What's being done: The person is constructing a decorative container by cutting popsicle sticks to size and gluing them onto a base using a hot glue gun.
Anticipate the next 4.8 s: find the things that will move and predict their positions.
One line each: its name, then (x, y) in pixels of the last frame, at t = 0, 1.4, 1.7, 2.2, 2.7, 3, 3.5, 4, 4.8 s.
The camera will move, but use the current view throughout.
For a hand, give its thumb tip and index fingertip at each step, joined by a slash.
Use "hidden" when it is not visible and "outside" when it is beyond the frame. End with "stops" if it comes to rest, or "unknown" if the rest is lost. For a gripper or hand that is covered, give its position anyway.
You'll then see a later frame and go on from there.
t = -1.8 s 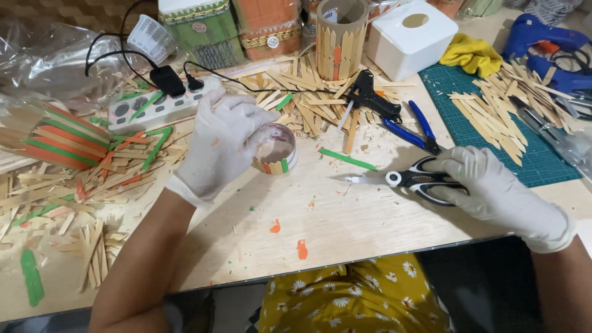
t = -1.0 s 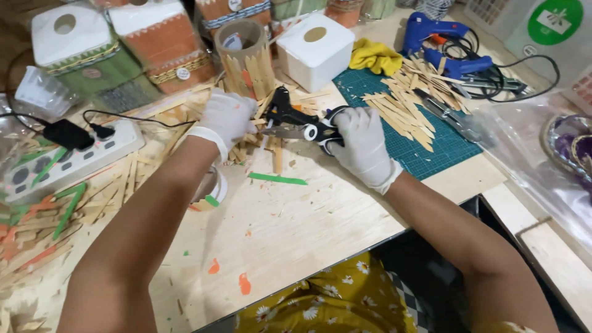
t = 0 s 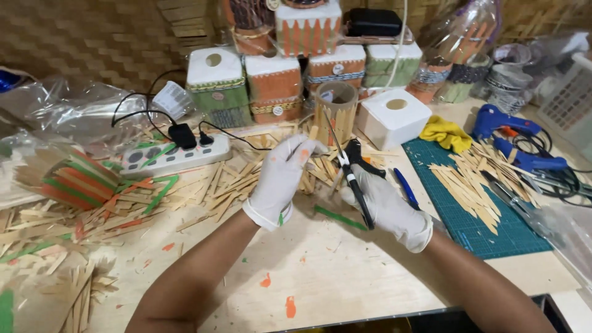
black and white scissors: (347, 169) (351, 184) (352, 186) (353, 187) (349, 181) (347, 186) (350, 191) (350, 194) (348, 187)
plain wooden popsicle stick: (310, 143) (332, 177) (330, 184) (332, 192) (326, 166) (327, 170) (331, 177) stops
left hand: (314, 143)/(321, 143) (337, 174)/(330, 163) (337, 174)/(330, 164) (338, 177)/(331, 166) (322, 167)/(331, 171) (326, 168)/(328, 169) (334, 176)/(333, 171) stops
right hand: (338, 190)/(349, 188) (338, 205)/(349, 211) (338, 206)/(351, 211) (339, 208)/(352, 210) (330, 204)/(340, 203) (338, 213)/(345, 209) (336, 217)/(345, 216) (337, 217)/(350, 218) (332, 205)/(348, 214)

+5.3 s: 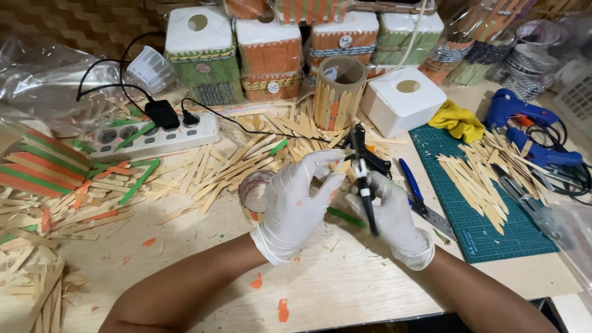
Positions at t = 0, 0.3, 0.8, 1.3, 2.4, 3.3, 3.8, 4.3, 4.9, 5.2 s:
black and white scissors: (362, 177) (355, 186) (385, 167) (430, 148) (353, 185) (352, 186) (352, 187) (357, 173) (352, 190) (350, 193)
plain wooden popsicle stick: (339, 166) (338, 172) (350, 196) (354, 151) (330, 185) (330, 192) (331, 198) (323, 163) (329, 177) (326, 198)
left hand: (339, 176)/(336, 156) (325, 163)/(322, 150) (349, 208)/(345, 195) (345, 179)/(338, 170) (336, 170)/(330, 155) (340, 173)/(334, 159) (339, 177)/(335, 163) (326, 163)/(329, 161) (333, 164)/(328, 167) (339, 174)/(334, 178)
right hand: (339, 196)/(350, 190) (336, 206)/(342, 199) (352, 189)/(360, 184) (374, 164)/(386, 162) (330, 204)/(335, 207) (339, 209)/(354, 214) (331, 207)/(349, 212) (344, 199)/(360, 209) (336, 213)/(343, 219) (335, 218)/(341, 224)

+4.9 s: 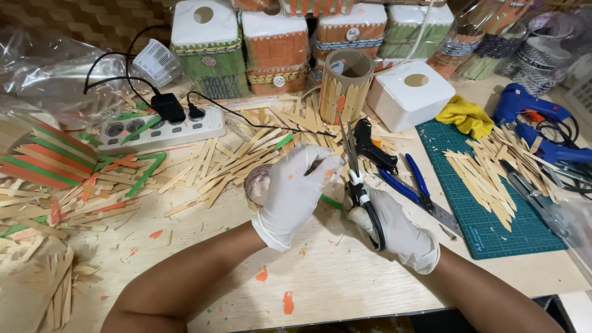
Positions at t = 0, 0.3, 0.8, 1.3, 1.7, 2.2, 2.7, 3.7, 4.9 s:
black and white scissors: (358, 184) (355, 187) (356, 189) (357, 187) (367, 165) (390, 150) (381, 176) (353, 193) (348, 191)
plain wooden popsicle stick: (335, 171) (332, 192) (332, 198) (334, 201) (328, 185) (363, 194) (346, 189) (328, 165) (329, 166)
left hand: (339, 157)/(334, 160) (345, 167)/(340, 172) (345, 171)/(341, 179) (345, 173)/(343, 177) (339, 161)/(338, 161) (367, 229)/(360, 232) (341, 209)/(339, 203) (320, 186)/(322, 168) (313, 179)/(315, 168)
right hand: (341, 207)/(348, 213) (340, 212)/(346, 218) (341, 212)/(351, 216) (341, 211)/(357, 213) (350, 189)/(353, 199) (364, 189)/(370, 180) (339, 197)/(356, 194) (348, 229)/(359, 221) (341, 225)/(357, 219)

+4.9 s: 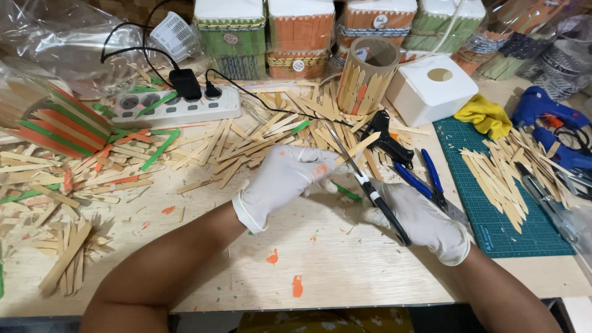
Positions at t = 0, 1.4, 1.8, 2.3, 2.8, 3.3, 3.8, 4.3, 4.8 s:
black and white scissors: (364, 182) (357, 186) (355, 185) (356, 190) (362, 240) (356, 247) (399, 231) (382, 177) (374, 203)
plain wooden popsicle stick: (352, 154) (346, 158) (343, 157) (342, 160) (339, 216) (321, 238) (327, 218) (361, 188) (354, 173)
left hand: (335, 167)/(336, 156) (331, 170)/(334, 162) (330, 171)/(334, 164) (330, 175)/(334, 168) (336, 220)/(339, 225) (336, 227)/(336, 236) (322, 219)/(324, 222) (365, 184)/(369, 178) (354, 169)/(355, 168)
right hand: (356, 215)/(372, 210) (348, 217)/(363, 213) (343, 208)/(351, 210) (346, 222)/(366, 224) (370, 245)/(357, 246) (355, 251)/(343, 255) (404, 262)/(403, 278) (365, 205)/(368, 199) (369, 224)/(367, 220)

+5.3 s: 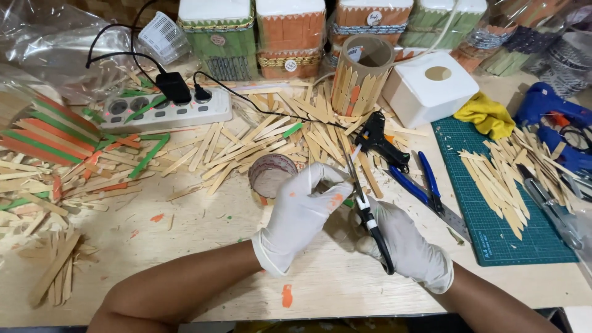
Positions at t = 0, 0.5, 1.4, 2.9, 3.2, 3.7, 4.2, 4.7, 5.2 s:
black and white scissors: (364, 208) (363, 207) (364, 205) (420, 180) (421, 175) (380, 208) (366, 211) stops
plain wooden popsicle stick: (343, 197) (343, 201) (339, 203) (367, 228) (366, 226) (357, 200) (339, 208) (338, 211) (338, 206)
left hand: (347, 189)/(344, 186) (344, 191)/(343, 181) (346, 192)/(343, 182) (365, 229)/(366, 235) (368, 227)/(366, 233) (352, 202)/(351, 195) (347, 200)/(343, 194) (347, 198)/(344, 197) (344, 191)/(340, 181)
right hand: (357, 242)/(359, 228) (344, 238)/(362, 231) (355, 233)/(363, 240) (402, 197)/(377, 207) (406, 188)/(381, 200) (360, 240)/(364, 225) (354, 242)/(363, 233) (353, 242)/(363, 233) (346, 235)/(361, 233)

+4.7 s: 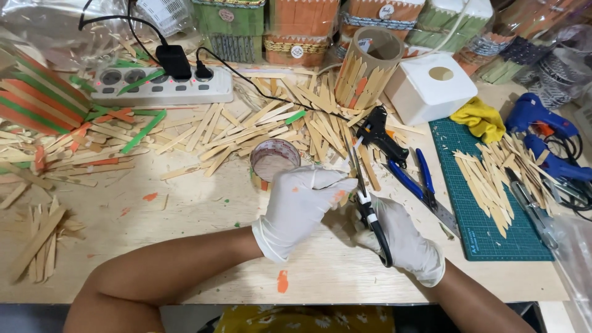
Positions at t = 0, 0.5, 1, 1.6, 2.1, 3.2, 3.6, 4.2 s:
black and white scissors: (365, 203) (365, 201) (363, 196) (421, 165) (424, 158) (396, 175) stops
plain wooden popsicle stick: (345, 197) (343, 193) (343, 198) hidden hidden (322, 219) stops
short cut piece of popsicle stick: (361, 192) (361, 192) (361, 192) (361, 192) hidden (386, 148) (388, 147) (390, 151)
left hand: (353, 185)/(350, 184) (349, 179)/(346, 169) (348, 182)/(346, 171) (336, 207)/(321, 216) (372, 177)/(357, 194) (384, 159)/(379, 144) (385, 162)/(379, 144) (388, 165)/(381, 148)
right hand: (350, 231)/(360, 224) (347, 223)/(360, 222) (350, 223)/(366, 225) (393, 187)/(403, 186) (399, 176)/(404, 183) (371, 198)/(375, 194) (370, 200)/(374, 197) (374, 201)/(382, 203)

